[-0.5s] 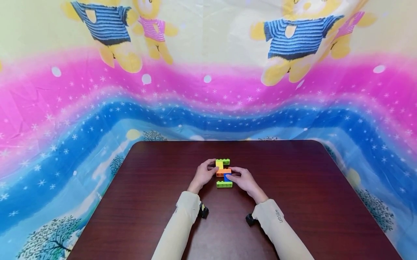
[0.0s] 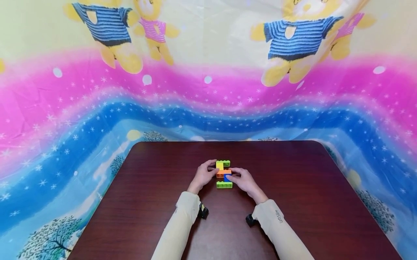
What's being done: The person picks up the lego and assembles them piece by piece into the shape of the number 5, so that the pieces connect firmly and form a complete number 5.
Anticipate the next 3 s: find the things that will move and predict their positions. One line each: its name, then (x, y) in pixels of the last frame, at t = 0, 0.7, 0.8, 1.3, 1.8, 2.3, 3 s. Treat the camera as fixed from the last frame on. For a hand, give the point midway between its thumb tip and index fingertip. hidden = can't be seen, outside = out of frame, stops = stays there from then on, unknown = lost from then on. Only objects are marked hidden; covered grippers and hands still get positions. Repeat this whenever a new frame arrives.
left hand: (219, 165) (219, 165) (219, 165) (219, 165) (219, 165) (210, 159) (183, 146)
right hand: (230, 173) (229, 173) (230, 173) (230, 173) (230, 173) (237, 170) (270, 147)

